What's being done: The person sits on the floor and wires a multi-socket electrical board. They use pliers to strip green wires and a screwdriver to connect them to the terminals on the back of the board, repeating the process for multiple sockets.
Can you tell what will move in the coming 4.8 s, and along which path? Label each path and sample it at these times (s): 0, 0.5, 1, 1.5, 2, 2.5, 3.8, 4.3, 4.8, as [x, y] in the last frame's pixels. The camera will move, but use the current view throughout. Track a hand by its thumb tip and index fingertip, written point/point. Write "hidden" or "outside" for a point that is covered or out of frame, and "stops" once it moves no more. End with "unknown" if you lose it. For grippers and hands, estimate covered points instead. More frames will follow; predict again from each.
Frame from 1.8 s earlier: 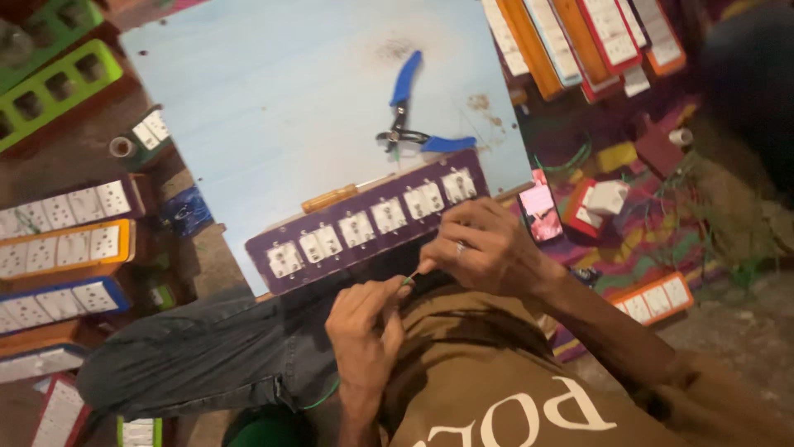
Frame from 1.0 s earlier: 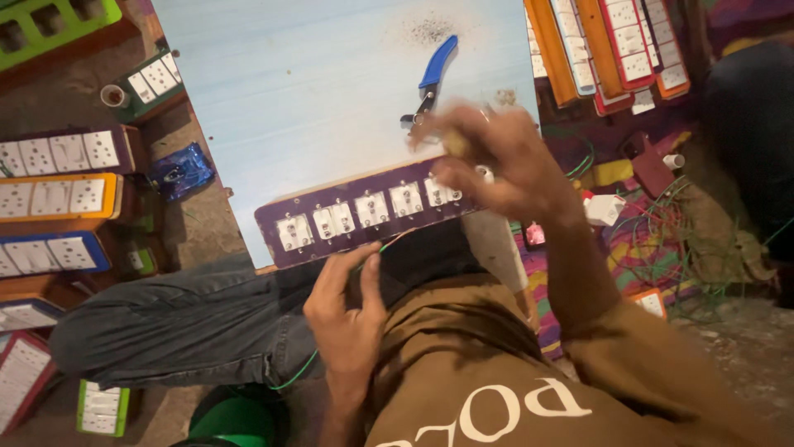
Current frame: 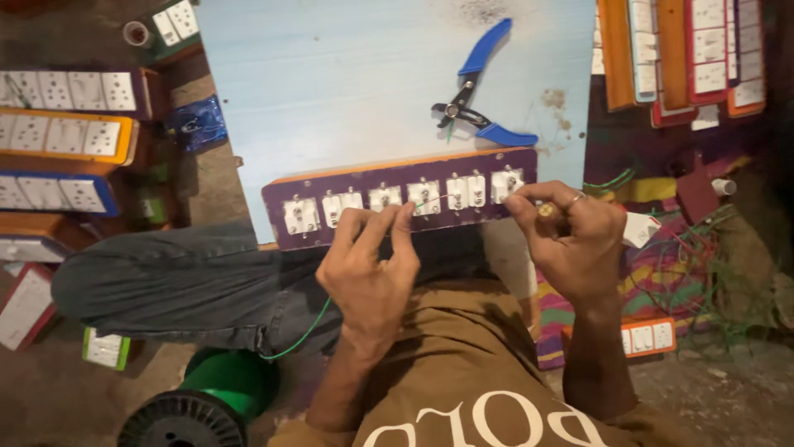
yellow-handled screwdriver: [547, 214] [523, 219] [526, 203] [529, 185] [501, 215] hidden [529, 296] [519, 248] [564, 210]
long green wire: [416, 207] [424, 212] [425, 212] [375, 220] [429, 206] [418, 211] [434, 222] [458, 236] [410, 206]
left hand: [408, 211]/[397, 208] [411, 209]/[402, 206] [412, 214]/[399, 214] [402, 218]/[393, 229] [474, 209]/[440, 215] [474, 214]/[439, 215] [488, 215]/[449, 218] [447, 243]/[444, 232] [396, 219]/[386, 209]
right hand: [509, 197]/[519, 197] [490, 207]/[502, 203] [474, 210]/[470, 193] [508, 202]/[529, 135] [496, 222]/[528, 216] [489, 251]/[476, 244] [481, 280]/[499, 251] [475, 235]/[489, 229] [515, 189]/[530, 201]

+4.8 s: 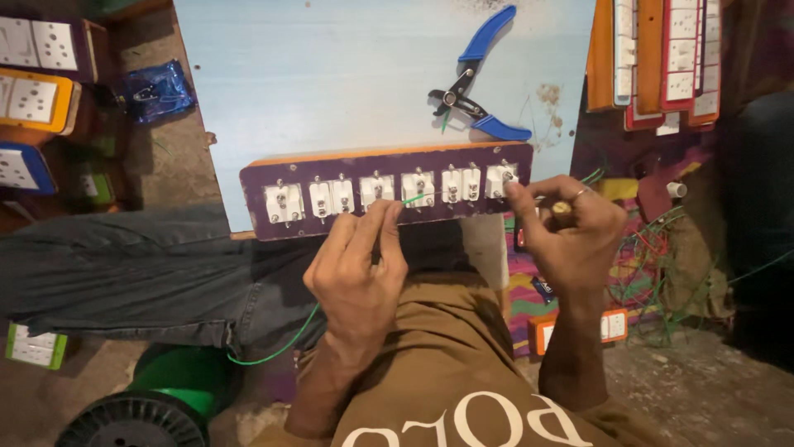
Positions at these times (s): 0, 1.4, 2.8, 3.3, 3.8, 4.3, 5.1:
yellow-handled screwdriver: [561, 210] [508, 214] hidden hidden hidden hidden hidden
long green wire: [412, 200] [419, 199] [328, 350] [441, 222] [440, 218] [441, 216] [312, 336]
black smartphone: [573, 232] [573, 232] [573, 232] [573, 232] [550, 230] [518, 249] [518, 249]
left hand: [396, 212]/[387, 202] [405, 206]/[397, 198] [453, 212]/[450, 200] [455, 212]/[471, 197] [456, 212]/[471, 195] [455, 215]/[465, 197] [447, 218]/[454, 198]
right hand: [515, 187]/[527, 199] [464, 196]/[473, 180] [647, 187]/[648, 168] [546, 229]/[578, 231] [530, 236]/[553, 236] [577, 195]/[582, 199] [527, 182]/[537, 183]

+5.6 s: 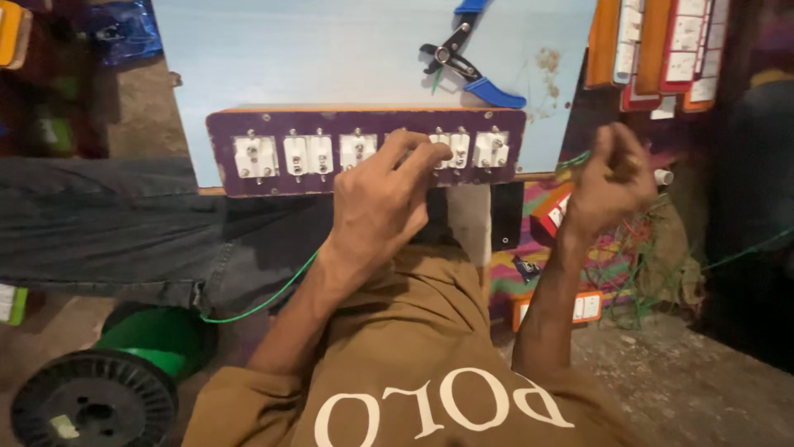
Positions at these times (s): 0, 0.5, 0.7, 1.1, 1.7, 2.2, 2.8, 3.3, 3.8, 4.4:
yellow-handled screwdriver: [624, 168] [510, 184] [499, 185] [480, 176] [554, 151] [498, 169] [495, 179] [493, 180] [491, 171] [552, 184]
long green wire: [275, 296] [267, 305] [260, 308] [257, 320] [280, 312] [276, 299] [274, 301] [284, 297] [285, 293] [280, 288]
left hand: [425, 176]/[445, 154] [424, 174]/[438, 156] [423, 178]/[437, 158] [431, 183]/[437, 159] [463, 186]/[440, 155] [459, 170]/[455, 156] [452, 166]/[453, 150] [455, 169]/[456, 149] [456, 164]/[453, 144] [461, 160]/[448, 117]
right hand: [590, 136]/[603, 132] [463, 161]/[475, 148] [458, 161]/[472, 149] [458, 162]/[479, 168] [531, 138]/[544, 118] [509, 173]/[533, 160] [496, 183]/[507, 168] [489, 193]/[505, 164] [497, 185]/[504, 165] [599, 202]/[608, 156]

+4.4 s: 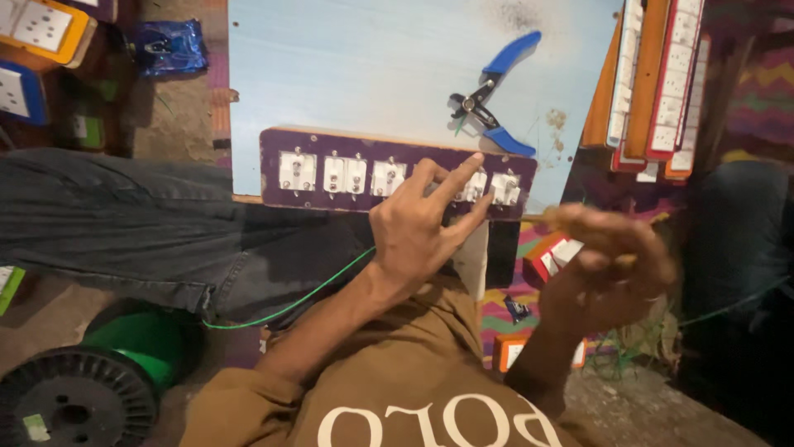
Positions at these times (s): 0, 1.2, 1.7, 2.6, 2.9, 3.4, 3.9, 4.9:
yellow-handled screwdriver: [564, 226] [406, 136] stops
blue-handled wire stripper pliers: [478, 102] [399, 264] [329, 226] [397, 289] [446, 265] [480, 250] [528, 241] [510, 226]
long green wire: [304, 296] [220, 192] [226, 205] [350, 297] [324, 219] [386, 184] [456, 144] [456, 187]
short green wire piece: hidden hidden [390, 184] [390, 184] [390, 184] [390, 184] [491, 202] [468, 197]
left hand: [483, 196]/[477, 157] [270, 194]/[258, 179] [297, 190]/[282, 182] [364, 283]/[331, 308] [375, 215]/[336, 242] [423, 197]/[405, 185] [499, 200]/[465, 173] [510, 216]/[451, 208]
right hand: [610, 246]/[618, 207] [423, 266]/[395, 256] [310, 237]/[310, 248] [391, 305]/[393, 281] [422, 292]/[429, 281] [463, 264]/[509, 230] [507, 255]/[549, 206] [489, 270]/[490, 222]

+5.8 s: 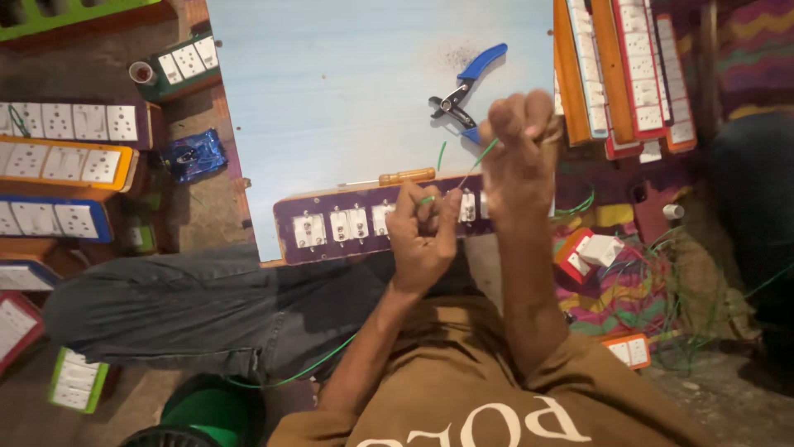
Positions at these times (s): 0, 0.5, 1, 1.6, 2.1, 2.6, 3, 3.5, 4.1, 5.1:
long green wire: [427, 200] [427, 200] [433, 205] [436, 216] [437, 216] [468, 242] [473, 249] [456, 234] [283, 216] [254, 210]
short green wire piece: [465, 180] [469, 188] [460, 192] [462, 206] [473, 205] [476, 220] [479, 232] [482, 246] [375, 214] [363, 205]
left hand: [455, 196]/[429, 218] [458, 196]/[428, 218] [465, 204]/[434, 220] [466, 220]/[442, 223] [453, 213]/[450, 213] [467, 226]/[487, 228] [471, 222]/[481, 235] [481, 230]/[495, 229] [355, 188]/[320, 199] [310, 200]/[275, 209]
right hand: [498, 118]/[525, 139] [492, 141]/[497, 160] [481, 173]/[477, 167] [568, 175]/[568, 147] [513, 194]/[510, 191] [531, 258]/[533, 278] [508, 255]/[514, 246] [559, 248]/[550, 271] [571, 228]/[571, 229] [331, 233]/[332, 220]

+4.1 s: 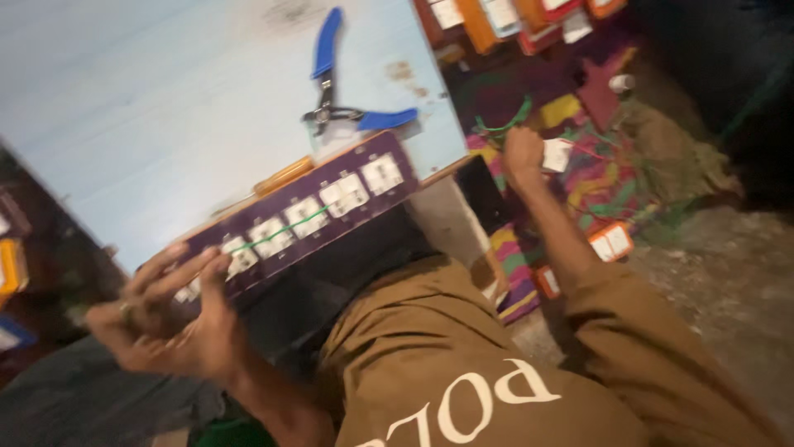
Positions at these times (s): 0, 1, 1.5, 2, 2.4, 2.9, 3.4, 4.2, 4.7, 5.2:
long green wire: [127, 314] [123, 302] [133, 298] [143, 294] [137, 298] [111, 312] [121, 303] [118, 322] [116, 318] [140, 324]
short green wire piece: [275, 236] [219, 256] [226, 256] [289, 221] [283, 234] [282, 235] [279, 231] hidden hidden hidden
left hand: [212, 237]/[164, 275] [178, 265]/[146, 291] [187, 266]/[158, 288] [199, 257]/[166, 284] [201, 254]/[169, 292] [194, 267]/[153, 310] [197, 257]/[157, 298] [161, 288]/[124, 309] [161, 288]/[127, 307] [165, 288]/[121, 323]
right hand: [512, 141]/[513, 142] [218, 289]/[209, 278] [223, 290]/[227, 281] [248, 271]/[241, 258] [381, 203]/[385, 213] [497, 121]/[500, 114] [482, 106]/[491, 103] [189, 302]/[177, 300] [202, 298]/[206, 292] [205, 285]/[193, 264]

